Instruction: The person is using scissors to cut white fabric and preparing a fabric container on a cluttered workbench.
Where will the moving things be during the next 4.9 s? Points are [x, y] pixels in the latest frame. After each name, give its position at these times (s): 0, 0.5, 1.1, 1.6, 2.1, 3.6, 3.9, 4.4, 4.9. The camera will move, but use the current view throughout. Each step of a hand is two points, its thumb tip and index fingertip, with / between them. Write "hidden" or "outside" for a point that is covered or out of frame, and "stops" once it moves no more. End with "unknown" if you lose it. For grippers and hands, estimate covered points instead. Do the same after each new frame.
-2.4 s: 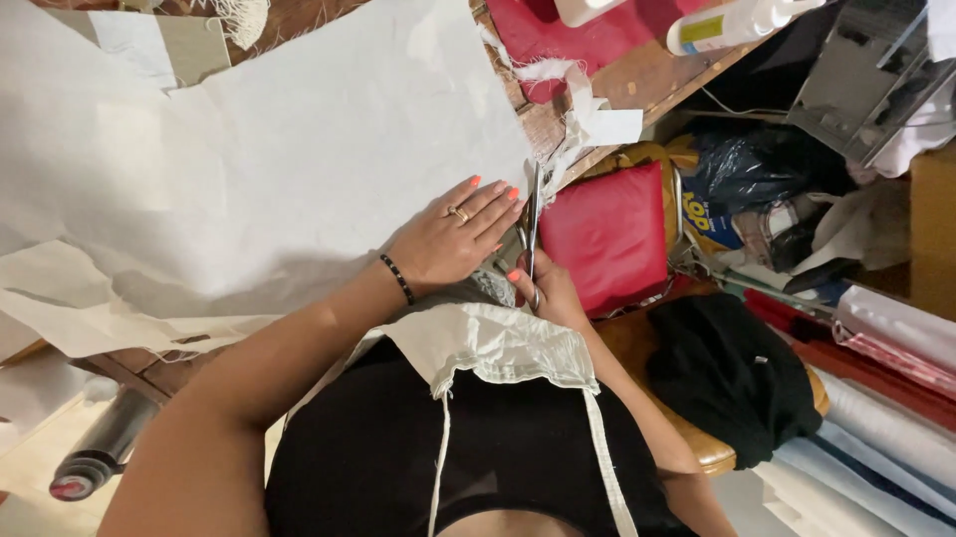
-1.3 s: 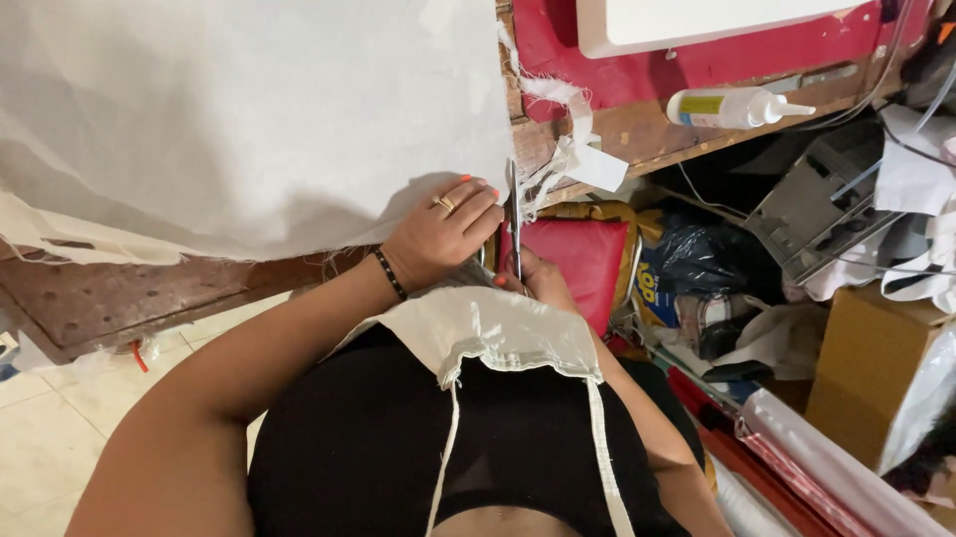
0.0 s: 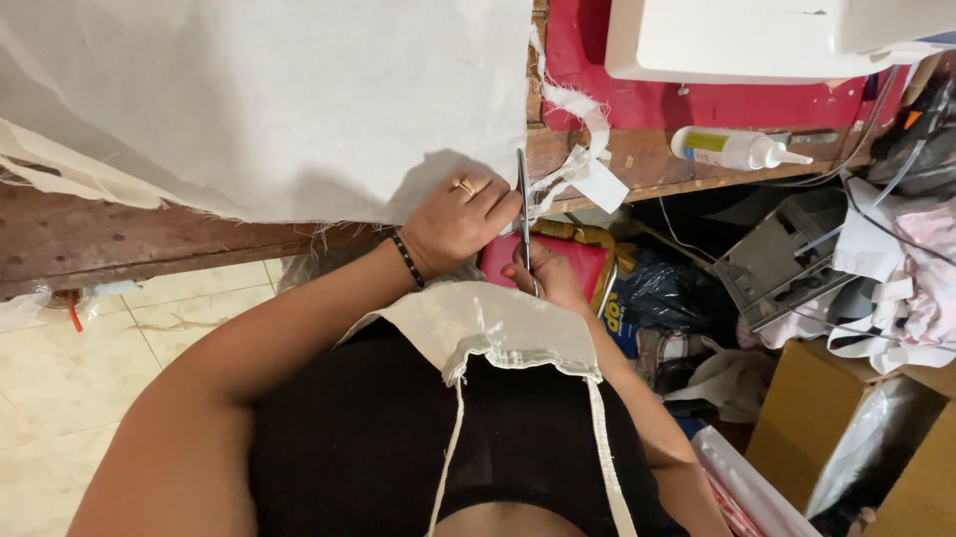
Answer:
metal scissors: [524, 221] [526, 207] [530, 212] [524, 206] [525, 198] [540, 170] [536, 158] [534, 154] [530, 139]
large white fabric piece: [299, 101] [303, 107] [306, 114] [304, 116] [300, 116] [280, 125] [283, 125] stops
left hand: [508, 203]/[514, 195] [507, 194]/[506, 200] [504, 200]/[503, 210] [496, 216]/[492, 229] [497, 221]/[500, 225] [495, 235]/[498, 230] [499, 242]/[501, 236] [488, 236]/[492, 234] [489, 235]/[489, 236]
right hand: [507, 268]/[516, 271] [511, 255]/[521, 259] [518, 262]/[529, 263] [512, 258]/[524, 258] [518, 253]/[531, 253] [543, 225]/[564, 222] [543, 218]/[561, 210] [540, 203]/[564, 199] [537, 194]/[558, 184]

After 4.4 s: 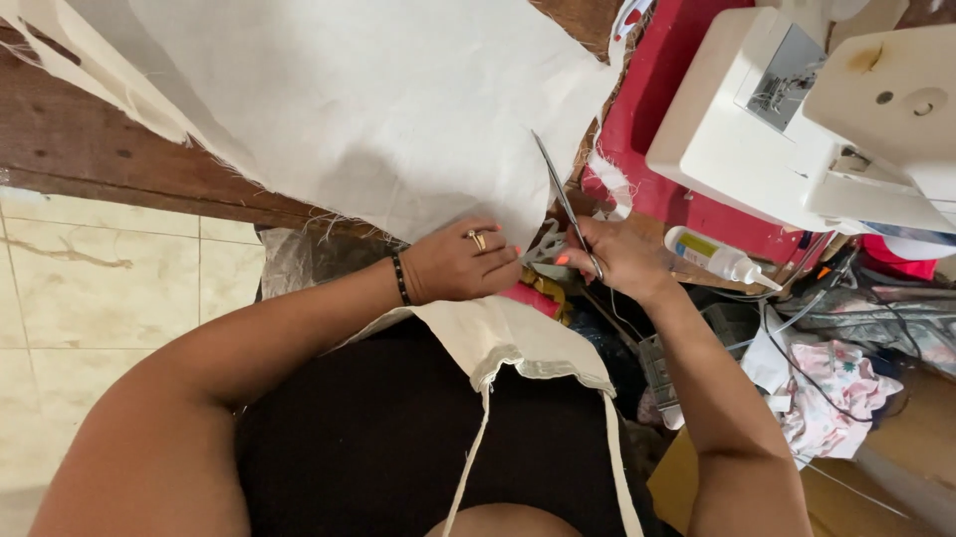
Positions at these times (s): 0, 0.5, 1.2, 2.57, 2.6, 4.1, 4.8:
metal scissors: [566, 204] [563, 190] [587, 262] [521, 269] [521, 269] [494, 273] [487, 272]
large white fabric piece: [356, 97] [358, 100] [364, 112] [435, 150] [434, 151] [442, 158] [435, 158]
left hand: [516, 267]/[515, 266] [517, 266]/[513, 266] [439, 273]/[433, 265] [454, 268]/[457, 268] [454, 268]/[457, 268] [451, 268]/[453, 269] [436, 261]/[436, 266]
right hand: [560, 250]/[578, 252] [556, 241]/[573, 237] [596, 328]/[608, 313] [551, 300]/[548, 290] [550, 301]/[547, 289] [527, 310]/[516, 303] [523, 323]/[510, 310]

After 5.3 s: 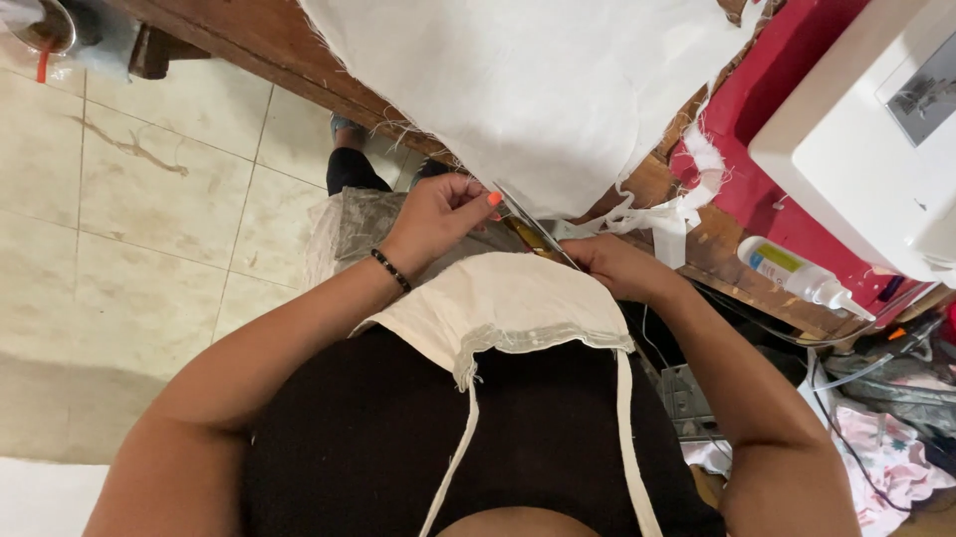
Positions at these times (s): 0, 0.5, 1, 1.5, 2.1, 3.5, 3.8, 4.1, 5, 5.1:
metal scissors: [539, 230] [533, 227] [520, 218] [509, 210] [498, 206] [463, 188] [460, 178] [457, 168] [450, 132] [451, 124]
large white fabric piece: [523, 78] [515, 75] [499, 60] [493, 34] [481, 18] outside outside outside outside outside
left hand: [497, 200]/[495, 207] [496, 200]/[494, 208] [501, 200]/[496, 206] [484, 177]/[482, 188] [482, 178]/[480, 188] [469, 119]/[468, 125] [458, 88]/[466, 93] [456, 95]/[457, 102] [434, 82]/[427, 92] [429, 81]/[422, 92]
right hand: [551, 286]/[551, 279] [541, 284]/[542, 277] [523, 281]/[523, 274] [522, 274]/[522, 265] [501, 266]/[495, 254] [436, 250]/[445, 251] [422, 242]/[431, 240] [422, 228]/[428, 227] [401, 188]/[404, 206] [397, 181]/[399, 200]

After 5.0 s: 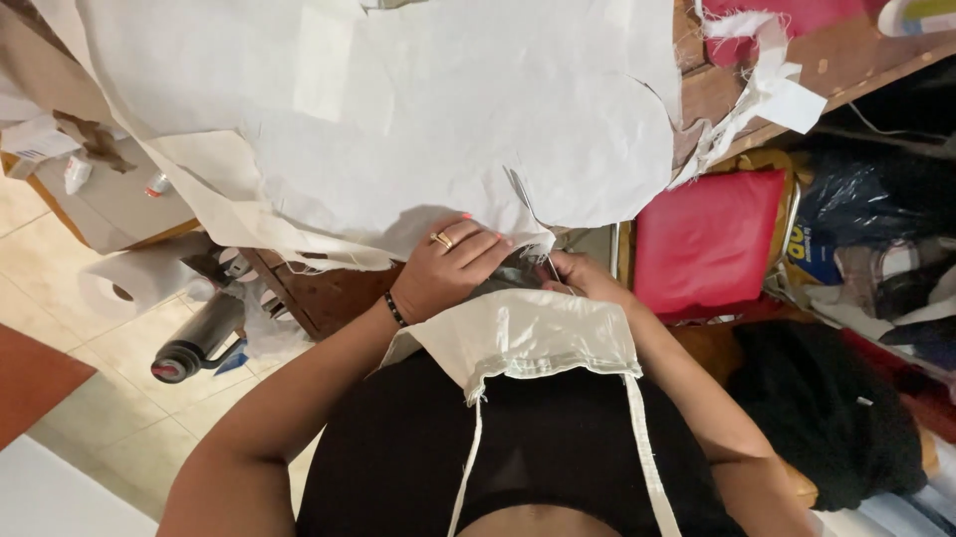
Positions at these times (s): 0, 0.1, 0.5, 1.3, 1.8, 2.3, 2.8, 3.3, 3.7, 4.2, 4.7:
metal scissors: [533, 216] [529, 212] [521, 212] [508, 202] [670, 255] [625, 117] [663, 110] [714, 164] [675, 200] [640, 187] [639, 185]
large white fabric piece: [396, 119] [393, 120] [379, 124] [374, 118] [378, 124] [436, 153] [466, 191] [446, 178] [452, 189] [451, 202] [452, 208]
left hand: [504, 236]/[506, 243] [502, 239]/[503, 247] [493, 245]/[495, 250] [480, 256]/[485, 255] [485, 264]/[488, 255] [580, 227]/[570, 240] [573, 245]/[536, 227] [562, 212]/[542, 206] [586, 217]/[567, 196] [588, 219]/[550, 198] [582, 217]/[543, 194]
right hand: [538, 281]/[549, 285] [532, 280]/[542, 284] [515, 283]/[519, 292] [473, 265]/[472, 283] [633, 305]/[652, 292] [628, 168]/[651, 136] [645, 165]/[663, 133] [765, 219]/[737, 195] [731, 229]/[693, 235] [688, 243]/[664, 226] [670, 236]/[669, 218]

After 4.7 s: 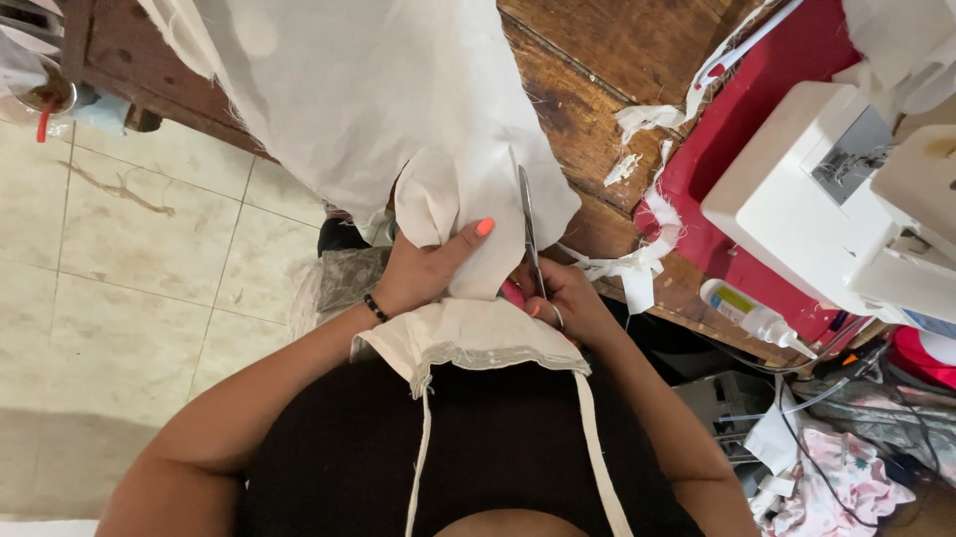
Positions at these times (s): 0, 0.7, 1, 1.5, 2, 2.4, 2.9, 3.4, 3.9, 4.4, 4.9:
metal scissors: [533, 249] [543, 245] [536, 219] [551, 224] [535, 186] [542, 195] [522, 175] [531, 183] [540, 176] [527, 163] [521, 160]
large white fabric piece: [391, 104] [392, 104] [386, 104] [381, 102] [373, 93] [363, 92] [365, 90] [344, 93] [350, 74] [339, 62] [338, 60]
left hand: [492, 223]/[470, 181] [483, 238]/[477, 190] [477, 240]/[468, 189] [464, 235]/[470, 187] [456, 232]/[464, 179] [437, 224]/[449, 176] [427, 228]/[437, 178] [405, 234]/[421, 190] [411, 171]/[410, 140] [406, 178]/[410, 138] [410, 181]/[413, 141]
right hand: [525, 303]/[526, 294] [534, 309]/[547, 301] [535, 292]/[547, 274] [547, 292]/[564, 279] [545, 268]/[557, 244] [546, 263]/[568, 243] [540, 256]/[552, 223] [547, 251]/[568, 226] [565, 246]/[581, 211] [557, 227]/[576, 198] [562, 231]/[574, 192]

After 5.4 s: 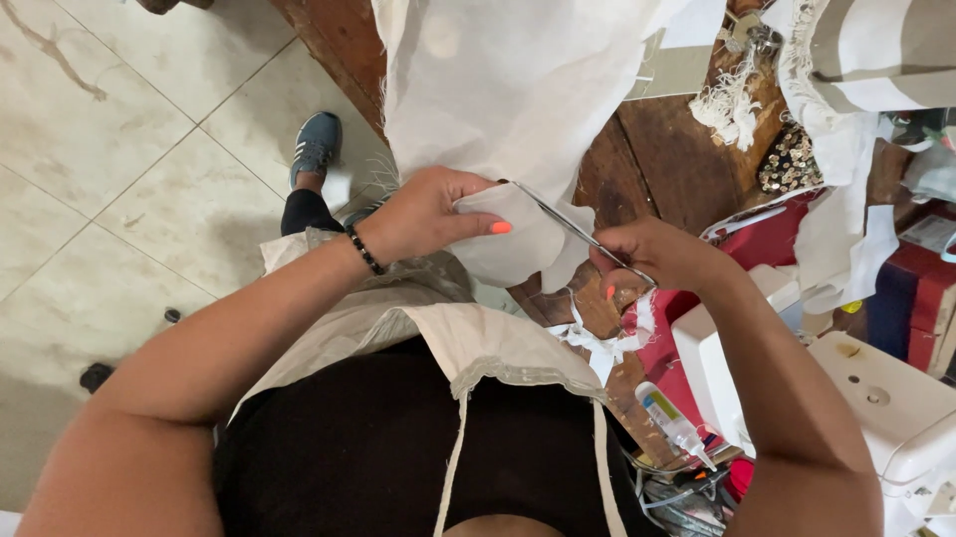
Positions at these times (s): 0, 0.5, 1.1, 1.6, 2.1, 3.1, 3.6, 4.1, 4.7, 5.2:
metal scissors: [580, 233] [576, 227] [577, 227] [568, 223] [569, 221] [569, 220] [560, 217] [569, 221] [559, 218] [561, 221]
left hand: [507, 225]/[517, 197] [508, 228]/[516, 205] [505, 217]/[514, 196] [507, 226]/[510, 210] [491, 196]/[499, 198] [490, 194]/[494, 202] [489, 196]/[488, 209] [488, 196]/[488, 209] [494, 202]/[478, 215] [498, 206]/[476, 223]
right hand: [601, 295]/[613, 280] [600, 292]/[614, 269] [604, 290]/[623, 268] [592, 286]/[606, 258] [593, 284]/[614, 261] [596, 283]/[617, 261] [587, 279]/[602, 250] [594, 279]/[610, 256] [587, 276]/[601, 248] [587, 278]/[601, 248]

